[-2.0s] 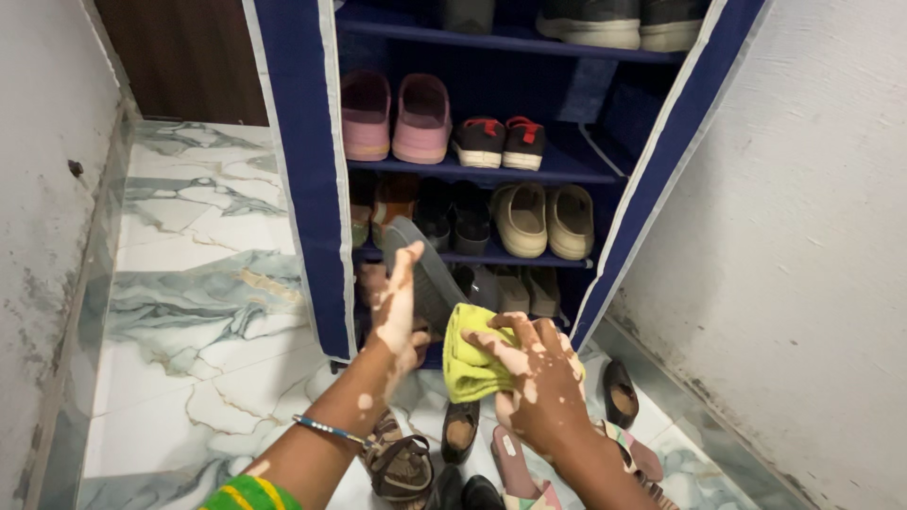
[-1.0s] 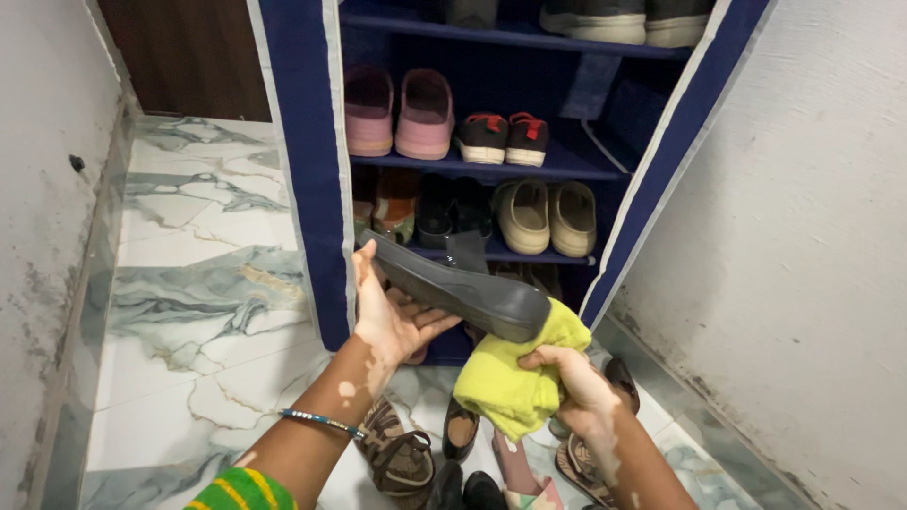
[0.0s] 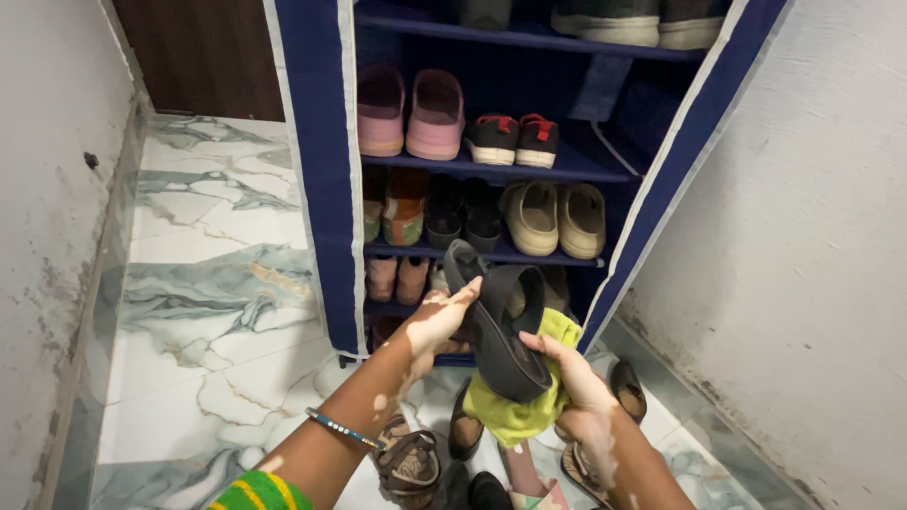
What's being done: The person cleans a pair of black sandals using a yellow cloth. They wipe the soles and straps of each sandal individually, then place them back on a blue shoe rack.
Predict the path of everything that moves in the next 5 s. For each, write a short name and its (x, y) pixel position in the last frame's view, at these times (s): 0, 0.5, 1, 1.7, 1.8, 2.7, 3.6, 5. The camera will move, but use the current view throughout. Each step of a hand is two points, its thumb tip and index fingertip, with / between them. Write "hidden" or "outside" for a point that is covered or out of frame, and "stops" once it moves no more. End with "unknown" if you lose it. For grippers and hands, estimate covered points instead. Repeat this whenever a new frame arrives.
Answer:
black toe-loop wedge sandal: (499, 323) (474, 306) (475, 320) (476, 296) (476, 301) (496, 316) (514, 312) (520, 304)
yellow cloth: (522, 392) (518, 363) (554, 311) (524, 349) (546, 355) (531, 370) (582, 322) (609, 300)
left hand: (477, 275)/(473, 294) (459, 294)/(456, 306) (473, 320)/(447, 296) (457, 312)/(452, 279) (462, 311)/(449, 279) (478, 320)/(472, 293) (494, 316)/(491, 297) (495, 298)/(513, 297)
right hand: (532, 335)/(512, 337) (530, 348)/(525, 327) (553, 323)/(574, 281) (550, 377)/(526, 327) (568, 373)/(553, 328) (533, 357)/(538, 309) (572, 321)/(589, 294) (615, 298)/(632, 271)

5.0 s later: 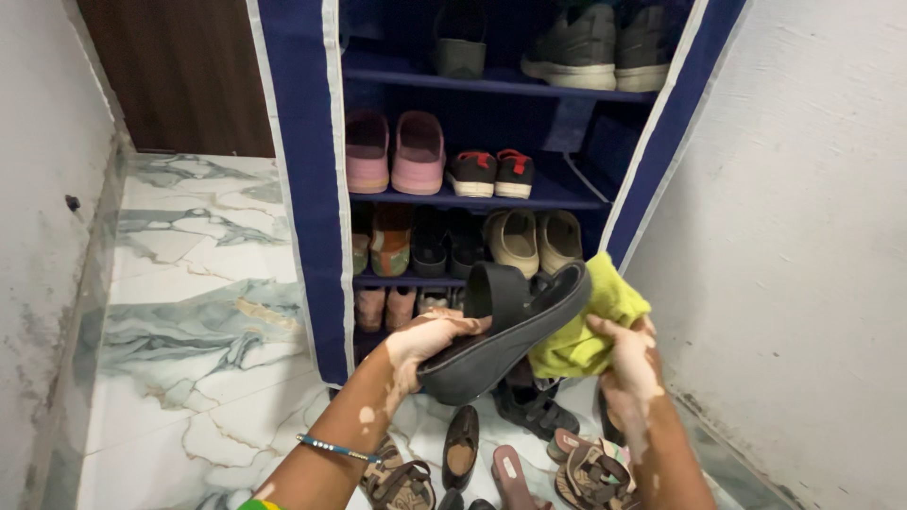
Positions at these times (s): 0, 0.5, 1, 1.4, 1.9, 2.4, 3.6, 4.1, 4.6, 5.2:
black toe-loop wedge sandal: (506, 330) (489, 289) (503, 320) (491, 322) (469, 311) (474, 314) (464, 368) (468, 422) (464, 415) (470, 362)
yellow cloth: (590, 323) (551, 353) (539, 363) (535, 359) (530, 304) (541, 329) (531, 403) (503, 447) (490, 440) (488, 449)
left hand: (481, 325)/(499, 323) (464, 287)/(468, 293) (489, 301)/(493, 312) (475, 296)/(493, 304) (465, 295)/(470, 300) (468, 296)/(475, 297) (449, 343)/(458, 349) (457, 399)/(455, 405) (453, 391)/(454, 397) (457, 347)/(456, 353)
right hand: (595, 321)/(610, 295) (563, 353)/(562, 314) (542, 324)/(540, 314) (541, 329)/(532, 314) (546, 326)/(558, 283) (557, 360)/(545, 312) (539, 386)/(542, 380) (511, 437)/(529, 426) (506, 431)/(504, 427) (498, 366)/(478, 388)

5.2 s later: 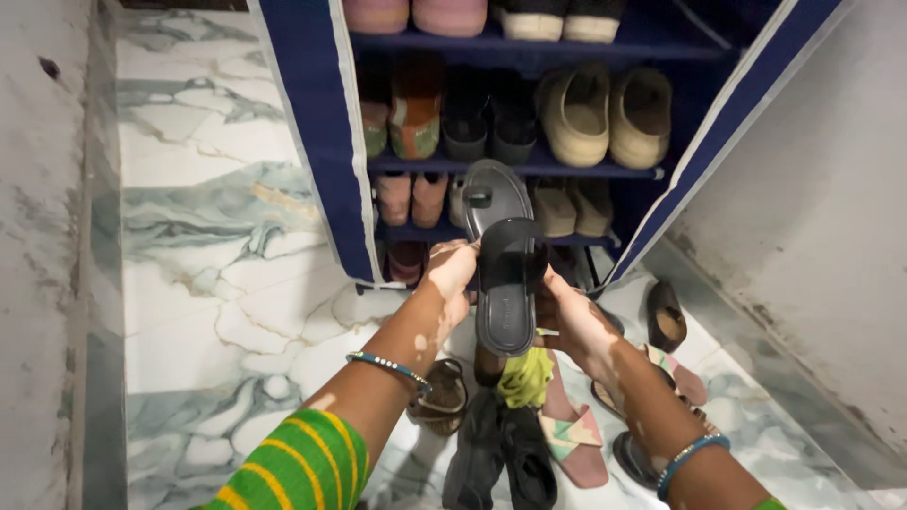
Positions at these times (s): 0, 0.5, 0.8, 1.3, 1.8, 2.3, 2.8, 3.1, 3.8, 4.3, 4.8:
black toe-loop wedge sandal: (505, 256) (499, 172) (536, 104) outside hidden hidden hidden hidden hidden outside outside
left hand: (487, 237)/(486, 244) (464, 155)/(466, 149) (496, 124)/(507, 150) (557, 134)/(553, 132) outside unknown
right hand: (543, 263)/(514, 289) (527, 250)/(529, 227) (552, 212)/(535, 189) (540, 204)/(667, 48) (548, 163)/outside unknown

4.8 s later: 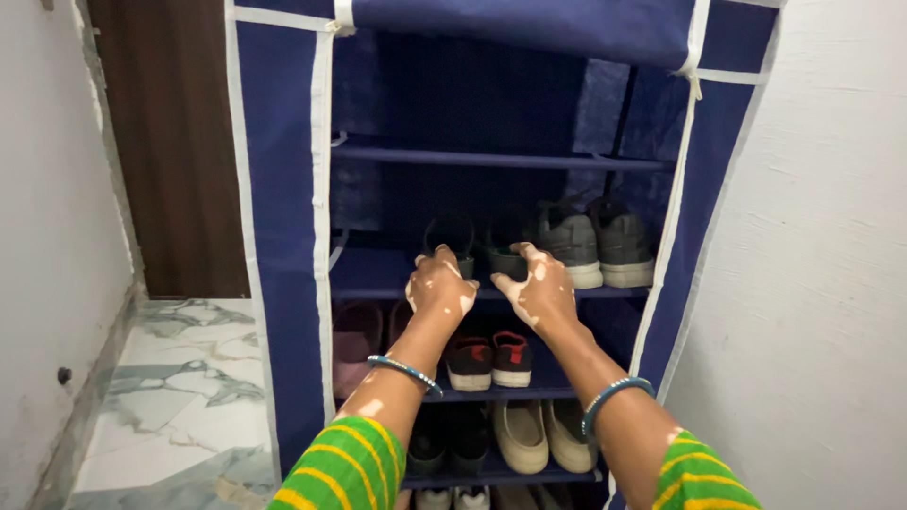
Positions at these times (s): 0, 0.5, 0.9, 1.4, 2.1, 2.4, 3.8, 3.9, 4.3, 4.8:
black toe-loop wedge sandal: (507, 245) (504, 248) (507, 246) (508, 241) (509, 293) (509, 293) hidden hidden hidden hidden
black toe-loop wedge sandal: (449, 242) (450, 242) (452, 242) (457, 237) (452, 296) (452, 296) hidden hidden hidden hidden
left hand: (476, 283)/(446, 259) (474, 282)/(446, 257) (480, 277)/(442, 259) (486, 273)/(444, 251) (516, 321)/(489, 274) (546, 394)/(525, 340) outside outside outside outside
right hand: (495, 279)/(518, 247) (490, 282)/(508, 249) (492, 279)/(512, 256) (496, 275)/(513, 253) (543, 318)/(551, 291) (592, 377)/(594, 349) outside outside outside outside

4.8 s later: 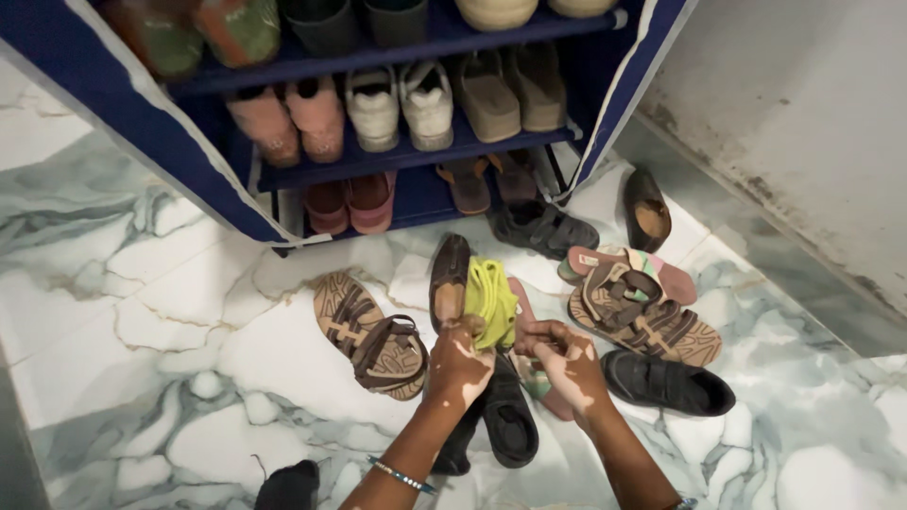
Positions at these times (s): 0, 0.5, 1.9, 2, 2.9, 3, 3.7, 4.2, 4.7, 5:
yellow cloth: (490, 300) (490, 300) (598, 343) (609, 348) (678, 333) (669, 324) (623, 300) (615, 356) (634, 279) (634, 303)
black school shoe: (509, 417) (509, 417) (548, 307) (568, 305) (590, 321) (586, 320) (572, 317) (584, 308) stops
black velcro-strap shoe: (667, 384) (667, 384) (667, 384) (667, 384) (667, 384) (667, 384) (667, 384) (719, 378) (722, 353) (722, 353)
left hand: (489, 348)/(479, 324) (509, 349)/(491, 303) (540, 320)/(545, 275) (557, 306)/(572, 267) (600, 353)/(593, 332) (597, 340)/(583, 319) (573, 295)/(591, 289) (560, 296)/(573, 288) stops
right hand: (536, 344)/(526, 330) (497, 320)/(514, 305) (616, 360)/(613, 358) (626, 365)/(623, 364) (687, 348)/(724, 329) (667, 340)/(711, 307) (619, 344)/(629, 294) (634, 383)/(624, 345) (646, 314)/(650, 262) (623, 345)/(647, 293)

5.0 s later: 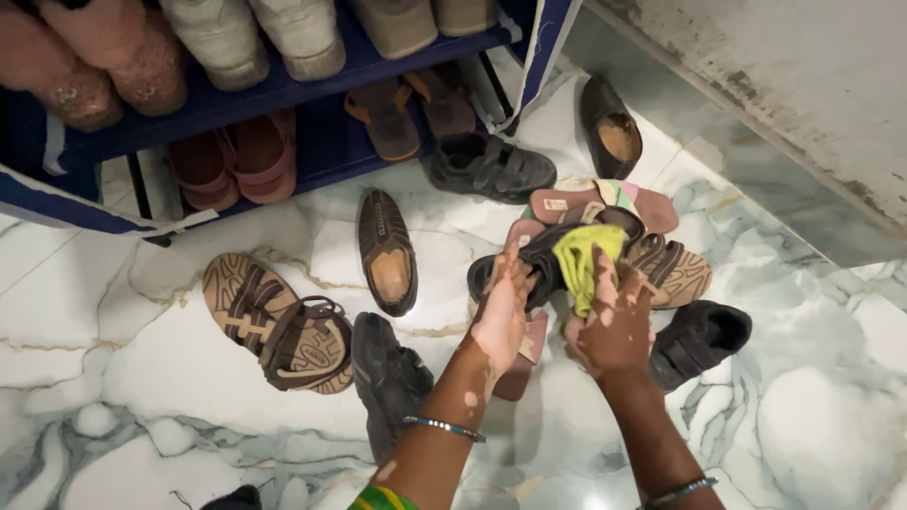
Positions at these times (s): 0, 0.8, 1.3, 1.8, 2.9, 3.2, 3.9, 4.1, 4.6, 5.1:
yellow cloth: (585, 259) (626, 241) (541, 251) (630, 246) (637, 249) (578, 249) (614, 257) (607, 227) (562, 309) (596, 251)
black school shoe: (534, 265) (547, 269) (515, 274) (543, 269) (548, 259) (530, 278) (545, 255) (547, 260) (543, 235) (539, 242)
left hand: (504, 255)/(519, 243) (562, 299)/(552, 295) (547, 303)/(547, 293) (559, 289)/(545, 300) (539, 259)/(545, 268) (529, 267)/(539, 279) (507, 248)/(513, 258) (521, 248)/(517, 268) (499, 242)/(518, 234) (497, 240)/(505, 245)
right hand: (575, 312)/(599, 245) (650, 284)/(647, 221) (569, 289)/(536, 242) (659, 288)/(637, 233) (643, 293)/(657, 226) (585, 313)/(591, 237) (616, 294)/(650, 223) (604, 266)/(644, 191) (550, 332)/(587, 282) (603, 286)/(632, 221)

